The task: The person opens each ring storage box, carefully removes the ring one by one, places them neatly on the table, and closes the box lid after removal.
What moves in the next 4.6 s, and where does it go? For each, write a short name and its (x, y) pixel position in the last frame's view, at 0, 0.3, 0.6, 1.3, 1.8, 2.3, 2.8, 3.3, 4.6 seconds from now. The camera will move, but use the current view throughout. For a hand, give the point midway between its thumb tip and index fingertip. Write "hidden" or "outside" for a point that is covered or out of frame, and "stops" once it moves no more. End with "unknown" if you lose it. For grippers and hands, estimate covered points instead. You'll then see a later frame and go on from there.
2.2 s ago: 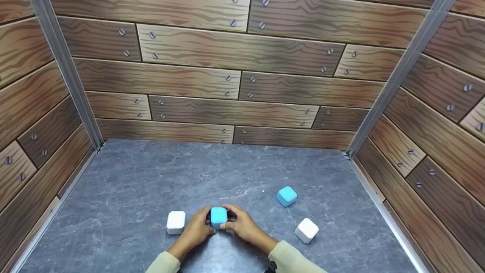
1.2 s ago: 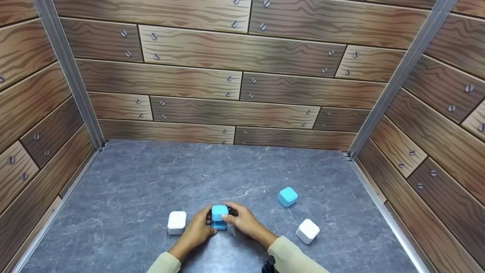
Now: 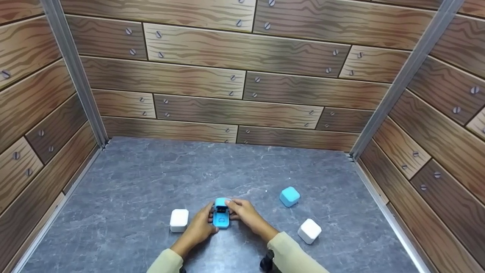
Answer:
right hand: (233, 204) (237, 203) (238, 207) (232, 218) (229, 219) (229, 221) (230, 220) (230, 220) (235, 215)

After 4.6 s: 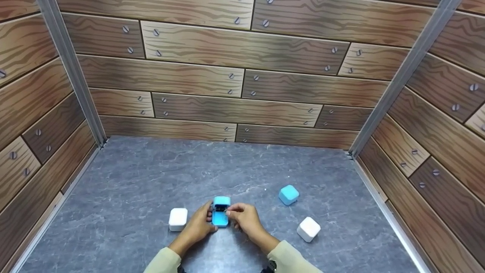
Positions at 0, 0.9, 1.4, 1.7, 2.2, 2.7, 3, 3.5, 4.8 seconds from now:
small silver ring: (226, 212) (219, 240) (219, 246) stops
right hand: (234, 213) (229, 237) (228, 244) (228, 245) (228, 234) (232, 201) (230, 194) (231, 196) (232, 202)

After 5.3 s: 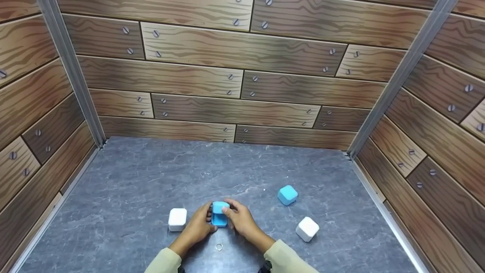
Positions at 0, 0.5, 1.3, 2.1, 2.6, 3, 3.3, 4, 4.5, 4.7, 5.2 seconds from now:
left hand: (223, 216) (223, 216) (224, 218) (224, 217) (226, 207) (232, 191) (244, 187) (267, 189) (282, 189) (286, 190) (286, 189)
right hand: (231, 205) (230, 212) (229, 214) (228, 214) (235, 206) (251, 195) (264, 190) (292, 185) (297, 192) (296, 193) (296, 196)

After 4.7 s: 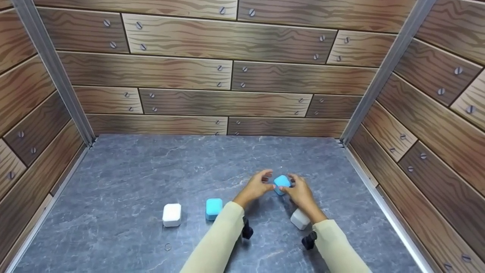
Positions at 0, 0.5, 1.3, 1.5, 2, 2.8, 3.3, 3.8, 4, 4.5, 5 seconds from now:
blue ring box: (282, 185) (282, 185) (277, 190) (277, 190) (275, 192) (265, 192) (260, 198) (256, 201) (256, 203) (254, 206) (252, 206)
left hand: (280, 180) (280, 179) (282, 188) (282, 190) (279, 192) (269, 193) (265, 198) (262, 202) (260, 204) (257, 208) (255, 207)
right hand: (290, 183) (290, 185) (286, 190) (286, 190) (283, 192) (274, 195) (270, 199) (266, 202) (265, 204) (265, 206) (262, 206)

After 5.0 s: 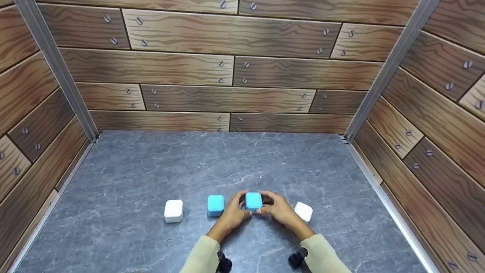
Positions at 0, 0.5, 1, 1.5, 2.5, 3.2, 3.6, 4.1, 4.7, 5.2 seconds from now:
right hand: (263, 203) (263, 202) (263, 202) (264, 200) (263, 195) (264, 192) (265, 191) (268, 191) (269, 197) (263, 203)

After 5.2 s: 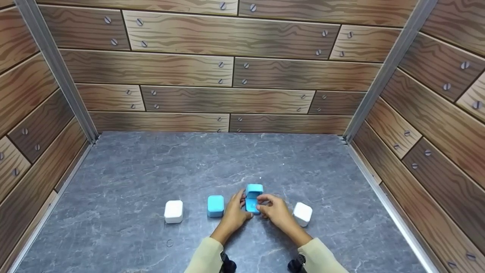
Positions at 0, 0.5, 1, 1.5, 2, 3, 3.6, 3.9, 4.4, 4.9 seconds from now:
small silver ring: (254, 206) hidden hidden hidden (258, 210) (257, 228) stops
right hand: (263, 204) (262, 207) (262, 206) (262, 204) (265, 209) (264, 227) (265, 229) (264, 223) (267, 202) (270, 188)

